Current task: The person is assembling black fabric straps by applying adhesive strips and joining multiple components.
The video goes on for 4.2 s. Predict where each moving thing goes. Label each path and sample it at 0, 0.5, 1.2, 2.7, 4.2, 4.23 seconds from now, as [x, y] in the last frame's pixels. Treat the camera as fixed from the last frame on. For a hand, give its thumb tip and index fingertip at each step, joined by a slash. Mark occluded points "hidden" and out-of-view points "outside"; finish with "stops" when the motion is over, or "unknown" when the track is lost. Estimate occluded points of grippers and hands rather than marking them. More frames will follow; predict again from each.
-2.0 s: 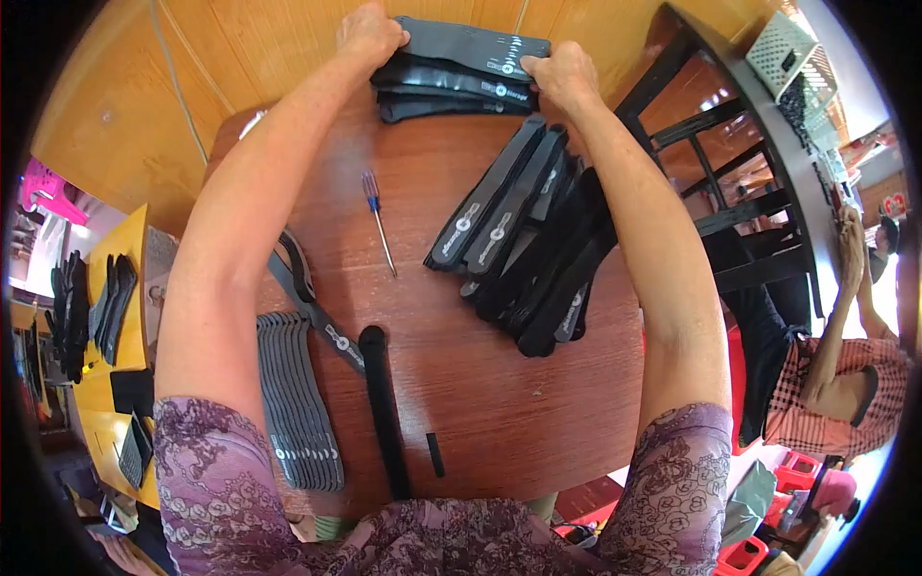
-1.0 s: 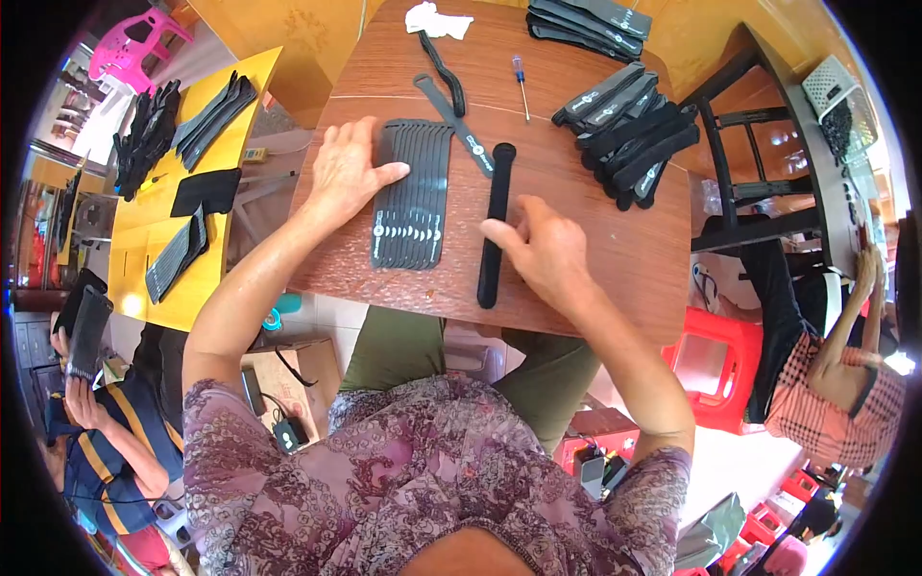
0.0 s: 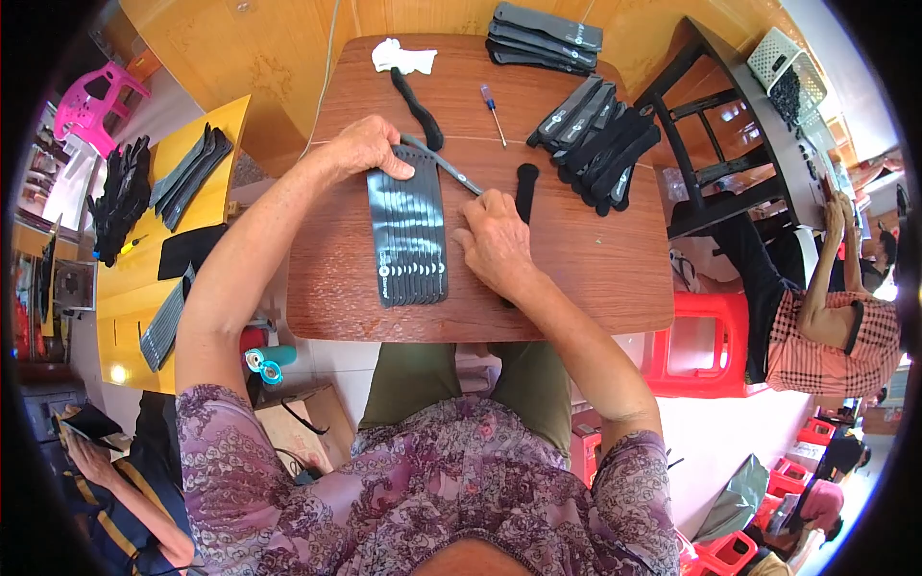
fanned bundle of gray straps: [408, 228] [405, 220] [339, 309] [340, 281] [444, 225] [458, 230]
single gray strap with logo: [442, 164] [421, 143] [367, 344] hidden [446, 112] [446, 112]
wavy black fabric strap: [416, 108] [416, 108] [395, 311] [480, 205] [475, 150] [475, 150]
left hand: [407, 179]/[394, 162] [403, 169]/[398, 157] [311, 338]/[285, 292] [282, 328]/[242, 293] [300, 188]/[308, 171] [303, 190]/[312, 173]
right hand: [462, 236]/[467, 215] [453, 206]/[455, 202] [449, 233]/[440, 221] [565, 116]/[577, 130] [554, 197]/[495, 206] [573, 237]/[506, 235]

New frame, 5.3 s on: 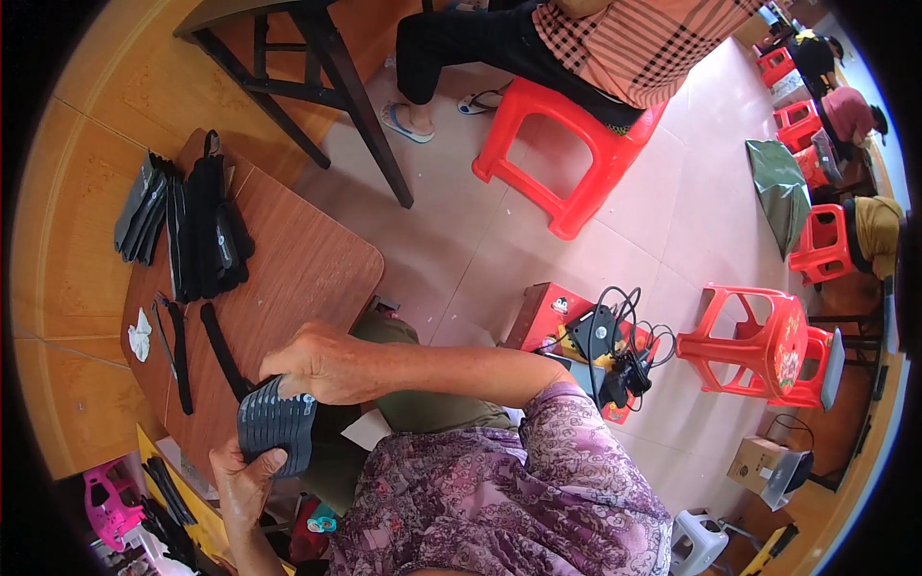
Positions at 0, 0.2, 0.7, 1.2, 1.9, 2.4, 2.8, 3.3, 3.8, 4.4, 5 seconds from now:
fanned bundle of gray straps: [277, 426] [277, 430] [305, 403] [322, 397] [290, 357] [298, 356] [294, 358] [286, 361] [288, 329] [277, 330] [289, 336]
flat tan strip: hidden hidden hidden hidden hidden hidden hidden hidden [220, 174] [219, 201] [251, 223]
left hand: [288, 451]/[273, 431] [283, 456]/[270, 427] [310, 438]/[302, 397] [313, 442]/[310, 390] [282, 403]/[286, 353] [289, 403]/[290, 345] [289, 406]/[289, 348] [288, 408]/[281, 356] [272, 347]/[257, 294] [258, 343]/[241, 299] [276, 345]/[274, 321]
right hand: [284, 397]/[274, 384] [281, 305]/[271, 297] [501, 12]/outside outside [479, 428]/[479, 423] [487, 448]/[472, 436] [504, 440]/[489, 433] [517, 421]/[501, 420] [254, 207]/[260, 203] [241, 180]/[232, 181] [282, 213]/[285, 219]

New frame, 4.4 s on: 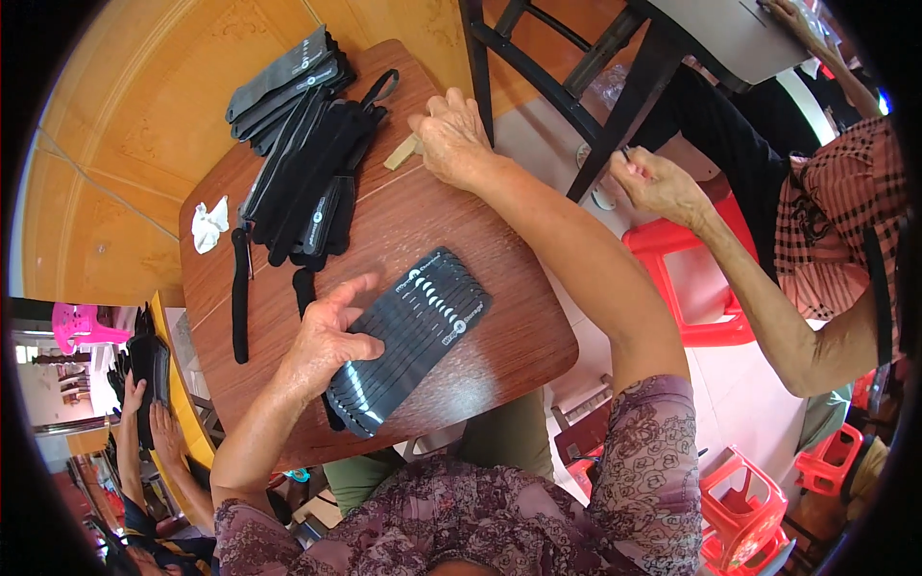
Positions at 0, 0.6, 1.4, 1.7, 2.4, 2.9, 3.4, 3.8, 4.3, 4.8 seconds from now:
fanned bundle of gray straps: [408, 340] [422, 358] [431, 352] [434, 355] [431, 354] [429, 356] [432, 353] stops
flat tan strip: [402, 150] [468, 234] [465, 306] [467, 305] [466, 305] [465, 301] [430, 367] [392, 415] stops
left hand: [381, 347]/[374, 275] [403, 361]/[410, 330] [421, 352]/[423, 327] [420, 355]/[422, 330] [418, 351]/[420, 331] [405, 364]/[400, 346] [391, 355]/[388, 353] stops
right hand: [432, 137]/[420, 129] [496, 234]/[489, 236] [490, 293]/[497, 289] [493, 293]/[500, 288] [488, 295]/[501, 287] [489, 294]/[500, 285] [465, 364]/[475, 359] [423, 414]/[430, 406] [414, 409]/[427, 407] [417, 407]/[431, 403]

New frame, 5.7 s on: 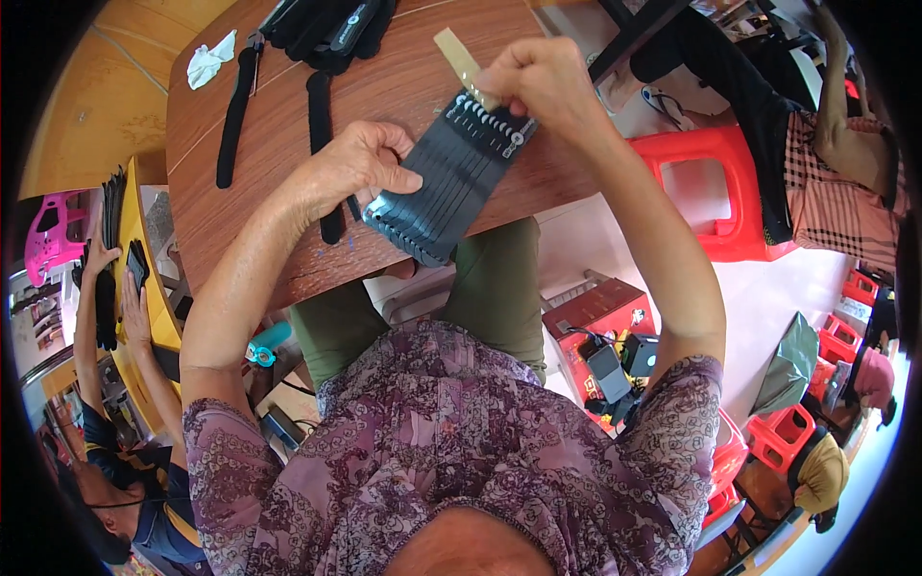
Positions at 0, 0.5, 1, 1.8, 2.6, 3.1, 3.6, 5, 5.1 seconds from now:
fanned bundle of gray straps: [447, 180] [466, 201] [441, 228] [394, 325] [399, 330] [395, 325] [401, 330] [370, 321] [369, 321]
flat tan strip: [465, 66] [433, 49] [426, 57] stops
left hand: [419, 183]/[416, 169] [437, 192]/[453, 168] [360, 222]/[363, 171] [349, 285]/[329, 259] [260, 259]/[321, 243] [275, 252]/[324, 242] [363, 299]/[345, 271] [341, 255]/[345, 270] [341, 257]/[345, 271]
right hand: [478, 85]/[490, 88] [441, 46]/[459, 50] [466, 199]/[468, 179] [388, 265]/[383, 262] [411, 259]/[408, 262] [410, 249]/[406, 255] [405, 274]/[396, 276] [380, 319]/[375, 289] [382, 318]/[375, 288]

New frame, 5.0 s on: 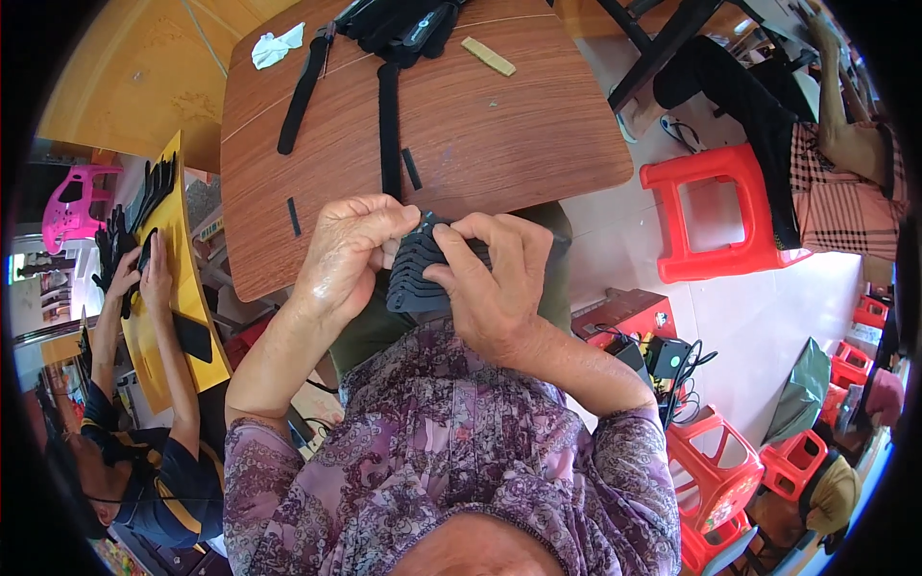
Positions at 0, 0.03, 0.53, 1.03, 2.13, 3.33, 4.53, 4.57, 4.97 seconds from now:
fanned bundle of gray straps: [429, 269] [429, 269] [453, 277] [431, 296] [425, 324] [420, 335] [443, 293] stops
left hand: [410, 205]/[411, 220] [410, 206]/[411, 221] [418, 238]/[429, 242] [419, 246]/[424, 246] [425, 277]/[431, 270] [429, 302]/[430, 298] [424, 310]/[407, 283] [422, 307]/[406, 282] [424, 303]/[414, 281]
right hand: [437, 272]/[443, 231] [439, 271]/[444, 230] [455, 289]/[442, 250] [444, 295]/[440, 257] [441, 314]/[442, 288] [433, 322]/[447, 311] [455, 266]/[456, 251] [460, 255]/[459, 243] [444, 283]/[445, 276]

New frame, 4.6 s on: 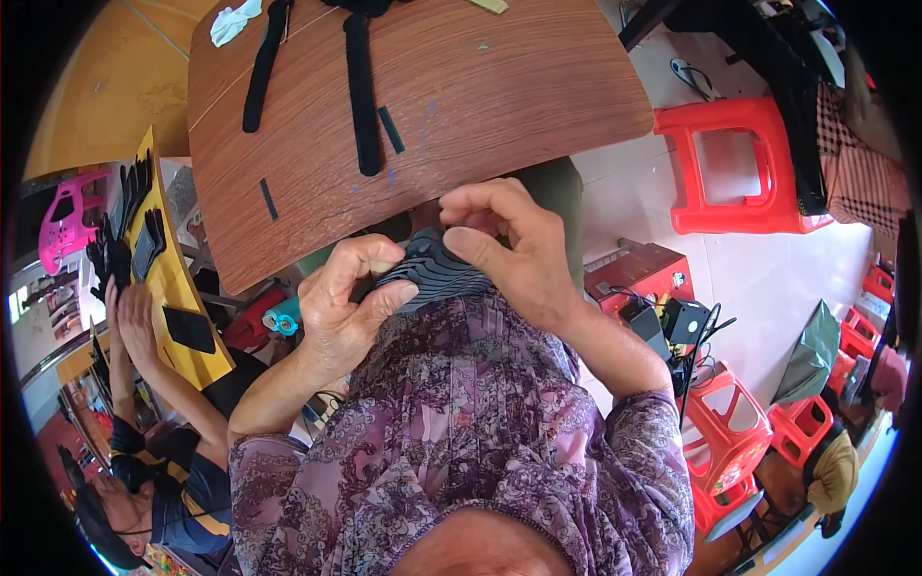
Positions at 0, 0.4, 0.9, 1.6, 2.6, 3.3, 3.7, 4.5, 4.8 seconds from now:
fanned bundle of gray straps: [436, 271] [432, 275] [428, 276] [443, 268] [448, 328] [457, 281] [455, 252] [430, 259] [424, 256]
left hand: [413, 288]/[393, 261] [416, 281]/[401, 258] [424, 343]/[431, 321] [423, 270]/[397, 250] [440, 432]/[455, 407] [426, 261]/[400, 238] [412, 199]/[392, 178] [389, 236]/[378, 207] [374, 228]/[364, 199]
right hand: [453, 226]/[451, 210] [437, 257]/[438, 248] [435, 228]/[442, 231] [438, 227]/[433, 227] [437, 210]/[445, 216] [437, 201]/[443, 203] [438, 184]/[442, 201] [439, 229]/[443, 235] [455, 237]/[455, 238]

